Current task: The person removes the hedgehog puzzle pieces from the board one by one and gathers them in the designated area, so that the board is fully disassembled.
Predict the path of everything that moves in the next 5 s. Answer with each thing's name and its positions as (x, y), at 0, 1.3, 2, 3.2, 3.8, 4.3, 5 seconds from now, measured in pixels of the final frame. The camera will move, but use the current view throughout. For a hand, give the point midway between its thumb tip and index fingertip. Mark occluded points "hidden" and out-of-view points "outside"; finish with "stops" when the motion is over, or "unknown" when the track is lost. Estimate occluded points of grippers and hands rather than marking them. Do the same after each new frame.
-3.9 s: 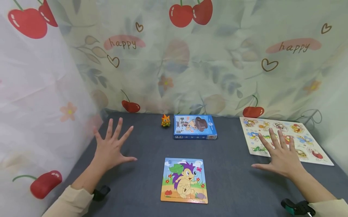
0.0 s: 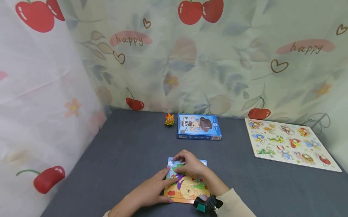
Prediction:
blue sky and green leaf corner puzzle piece: (176, 165) (177, 164) (190, 162) (221, 164) stops
right hand: (174, 163) (176, 159) (191, 155) (219, 157) (219, 159) stops

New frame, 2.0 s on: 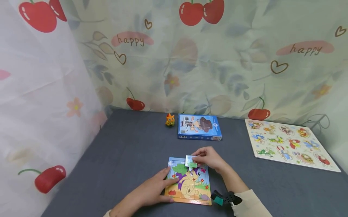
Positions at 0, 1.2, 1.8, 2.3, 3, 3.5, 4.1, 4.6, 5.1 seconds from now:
blue sky and green leaf corner puzzle piece: (191, 162) (221, 164) stops
right hand: (192, 155) (219, 157) (219, 159) (220, 160) (221, 160) (203, 157) (187, 162) (185, 163) (187, 161)

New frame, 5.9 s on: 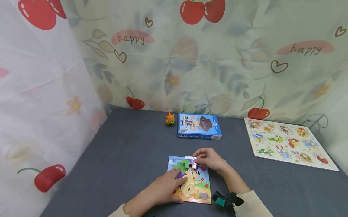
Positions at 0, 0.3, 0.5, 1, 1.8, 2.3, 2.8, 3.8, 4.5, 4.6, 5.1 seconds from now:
purple spikes and green leaf puzzle piece: (190, 162) (201, 160) (207, 160) (225, 159) (241, 163) (241, 165) stops
right hand: (194, 156) (202, 154) (209, 153) (226, 153) (240, 157) (240, 159) (240, 162) (239, 163) (221, 158) (217, 158) (202, 160)

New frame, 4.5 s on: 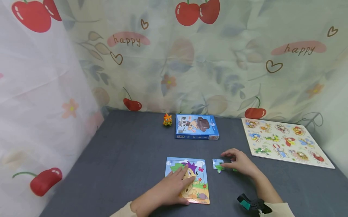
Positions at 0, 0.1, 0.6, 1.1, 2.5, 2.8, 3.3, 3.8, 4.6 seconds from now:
pink butterfly corner puzzle piece: (199, 167) (199, 167) (199, 167) (199, 166) (199, 166) (200, 166) (210, 162) (227, 161) (251, 163)
right hand: (219, 157) (215, 158) (199, 160) (193, 163) (195, 160) (198, 160) (208, 156) (226, 154) (250, 156)

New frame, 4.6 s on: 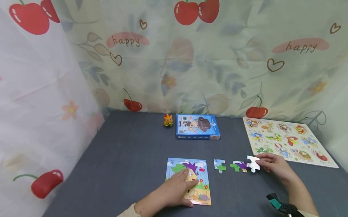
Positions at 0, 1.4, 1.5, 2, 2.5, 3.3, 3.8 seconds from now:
pink butterfly corner puzzle piece: (253, 163) (260, 168) stops
right hand: (252, 156) (257, 161) (257, 161) (257, 162) (257, 159) (229, 154) (205, 155)

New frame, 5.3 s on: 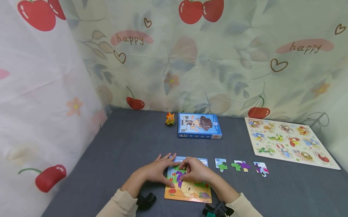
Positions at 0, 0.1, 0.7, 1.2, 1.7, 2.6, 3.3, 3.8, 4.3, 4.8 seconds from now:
red flowers and purple spikes puzzle piece: (177, 177) (177, 177) (178, 175) (182, 174) (200, 174) (222, 178) (224, 184) stops
right hand: (180, 172) (180, 172) (180, 168) (184, 167) (201, 166) (223, 172) (225, 177) (225, 178) (225, 182) (224, 181)

